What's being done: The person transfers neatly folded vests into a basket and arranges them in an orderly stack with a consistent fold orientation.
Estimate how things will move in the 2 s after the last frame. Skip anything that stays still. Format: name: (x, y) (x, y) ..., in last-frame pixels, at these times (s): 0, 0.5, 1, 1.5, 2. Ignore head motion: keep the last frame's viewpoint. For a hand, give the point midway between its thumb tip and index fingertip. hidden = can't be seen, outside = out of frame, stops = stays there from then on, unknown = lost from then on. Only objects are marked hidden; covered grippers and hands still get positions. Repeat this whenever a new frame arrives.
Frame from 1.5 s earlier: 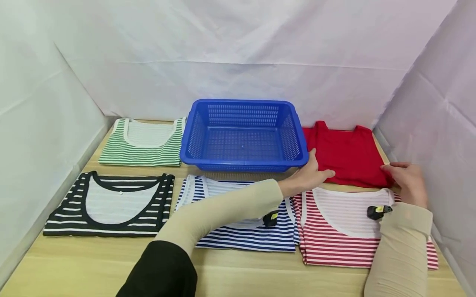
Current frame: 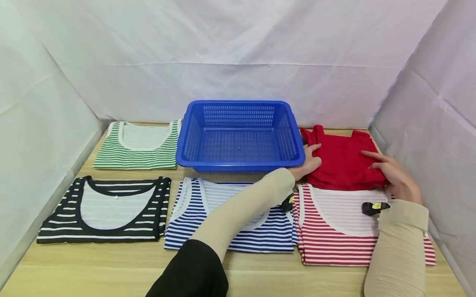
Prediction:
solid red vest: (343, 159) (351, 159) (371, 151) (357, 137) (304, 129)
left hand: (320, 152) (326, 147) (347, 141) (320, 126) (269, 120)
right hand: (368, 158) (373, 151) (398, 139) (393, 124) (343, 120)

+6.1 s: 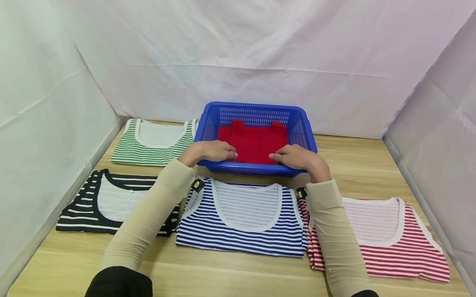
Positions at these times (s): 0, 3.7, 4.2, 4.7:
red and white striped vest: (376, 238) (367, 224) (359, 211) (363, 212)
left hand: (236, 155) (317, 210) (315, 197) (324, 204)

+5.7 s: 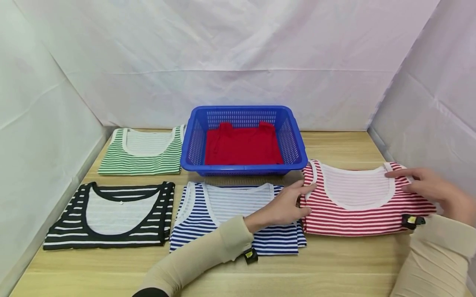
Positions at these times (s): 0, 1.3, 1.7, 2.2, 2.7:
red and white striped vest: (361, 200) (344, 163) (322, 156) (293, 150) hidden
left hand: (316, 197) (289, 159) (270, 149) (244, 141) unknown
right hand: (397, 186) (392, 146) (366, 144) (339, 136) unknown

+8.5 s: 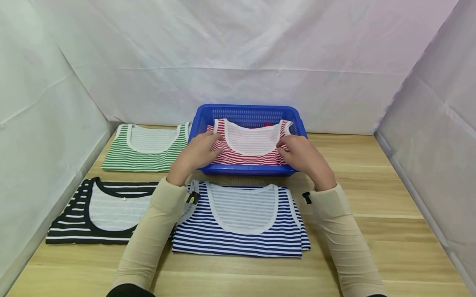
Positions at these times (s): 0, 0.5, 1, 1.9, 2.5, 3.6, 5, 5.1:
left hand: (222, 144) (224, 145) (226, 143) (210, 189) (194, 183) (203, 193) (207, 202) (207, 201)
right hand: (280, 148) (277, 149) (279, 147) (308, 180) (294, 194) (281, 194) (285, 195) (287, 195)

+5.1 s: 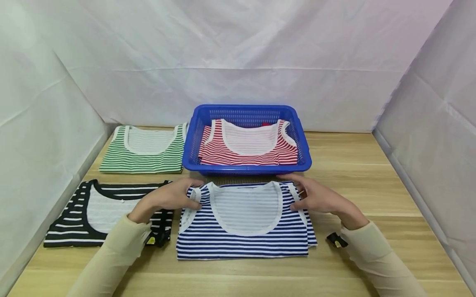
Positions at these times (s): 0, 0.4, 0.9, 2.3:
blue and white striped vest: (245, 221) (246, 212) (245, 193) hidden
left hand: (205, 202) (202, 197) (191, 182) unknown
right hand: (285, 194) (293, 196) (296, 181) unknown

